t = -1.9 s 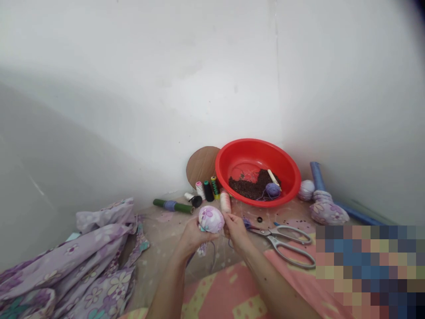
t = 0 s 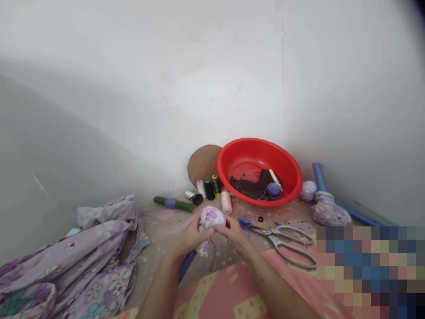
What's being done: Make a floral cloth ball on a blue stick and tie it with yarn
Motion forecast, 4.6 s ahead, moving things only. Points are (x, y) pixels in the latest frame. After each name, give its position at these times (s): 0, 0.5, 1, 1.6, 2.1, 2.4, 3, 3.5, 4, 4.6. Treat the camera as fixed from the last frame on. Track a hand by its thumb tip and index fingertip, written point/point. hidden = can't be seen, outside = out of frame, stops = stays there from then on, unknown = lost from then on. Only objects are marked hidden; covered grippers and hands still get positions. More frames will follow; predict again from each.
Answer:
floral cloth ball on a blue stick: (211, 221) (210, 224) (211, 225) (210, 225) (210, 225) (206, 223) (202, 221) (202, 222) (208, 243) (221, 259)
left hand: (212, 228)/(211, 212) (208, 233)/(213, 217) (214, 247)/(215, 218) (212, 240)/(215, 227) (213, 243)/(213, 236) (207, 240)/(207, 234) (202, 237)/(203, 232) (202, 236)/(201, 235) (205, 241)/(205, 241) (209, 257)/(210, 253)
right hand: (215, 226)/(212, 216) (216, 227)/(212, 219) (215, 224)/(214, 222) (213, 226)/(212, 222) (213, 226)/(212, 224) (221, 217)/(216, 223) (215, 227)/(217, 242) (208, 235)/(208, 250) (209, 232)/(212, 247) (214, 223)/(211, 231)

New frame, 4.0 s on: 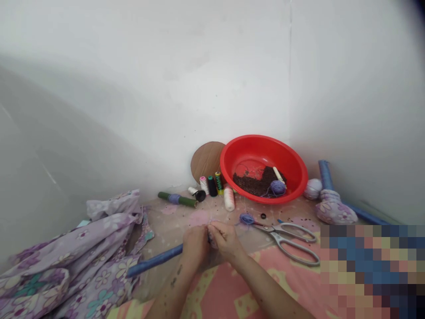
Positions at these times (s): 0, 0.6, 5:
floral cloth ball on a blue stick: (210, 237) (223, 253) (217, 226)
left hand: (207, 235)/(207, 236) (211, 250)/(212, 247) (216, 246)/(218, 231)
right hand: (211, 227)/(214, 241) (217, 218)/(213, 226) (228, 217)/(229, 222)

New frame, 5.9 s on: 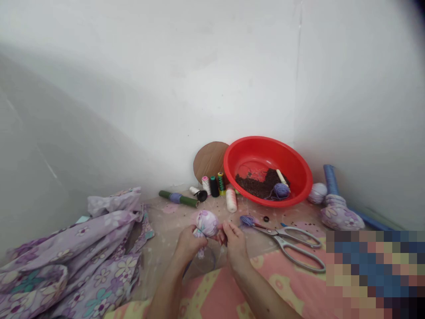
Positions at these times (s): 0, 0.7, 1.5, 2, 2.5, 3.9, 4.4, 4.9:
floral cloth ball on a blue stick: (207, 225) (207, 232) (228, 255) (235, 258) (235, 258) (240, 248) (242, 248) (221, 227)
left hand: (203, 241)/(204, 236) (203, 242)/(199, 238) (218, 259)/(217, 252) (220, 261)/(227, 241) (220, 259)/(226, 252) (228, 263)/(234, 249) (232, 263)/(236, 253) (217, 248)/(218, 230)
right hand: (224, 222)/(220, 231) (215, 233)/(209, 240) (222, 227)/(227, 238) (225, 235)/(230, 241) (227, 235)/(231, 241) unknown

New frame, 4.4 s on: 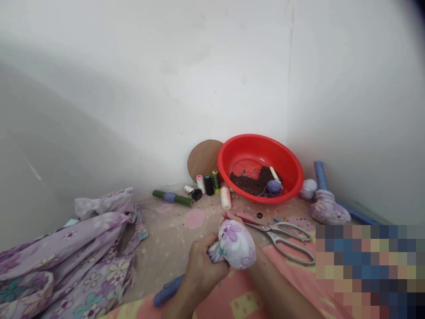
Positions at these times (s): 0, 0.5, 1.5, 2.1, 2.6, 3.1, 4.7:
floral cloth ball on a blue stick: (235, 245) (214, 226) (205, 222) (214, 238) (225, 253) (225, 246) (220, 233)
left hand: (226, 261)/(229, 251) (210, 246)/(212, 229) (201, 237)/(202, 231) (202, 246)/(207, 234) (215, 258)/(217, 245) (216, 254)/(219, 241) (213, 245)/(214, 230)

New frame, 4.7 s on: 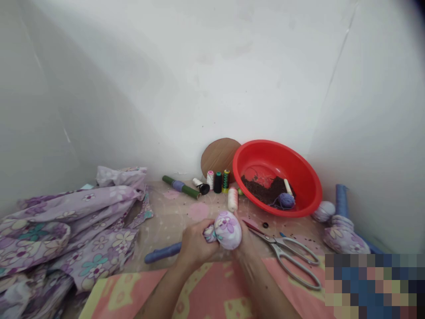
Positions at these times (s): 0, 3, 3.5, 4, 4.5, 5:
floral cloth ball on a blue stick: (226, 230) (232, 218) (223, 222) (217, 217) (206, 209) (204, 209)
left hand: (217, 241)/(221, 227) (238, 247)/(241, 226) (214, 225)/(214, 218) (207, 225)/(206, 219) (197, 218)/(196, 213) (196, 218)/(195, 214)

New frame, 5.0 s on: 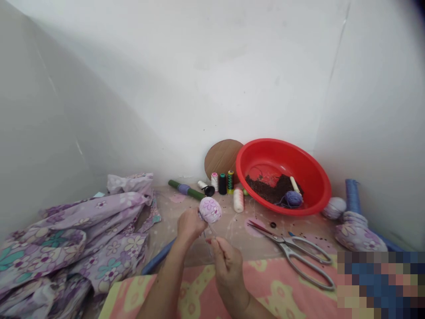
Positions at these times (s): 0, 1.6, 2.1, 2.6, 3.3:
floral cloth ball on a blue stick: (210, 211) (209, 210) (214, 212) (220, 215) (220, 216)
right hand: (215, 242)/(208, 253) (228, 225)/(225, 214) (217, 228)/(218, 232) (219, 227)/(218, 232) (220, 226)/(221, 226)

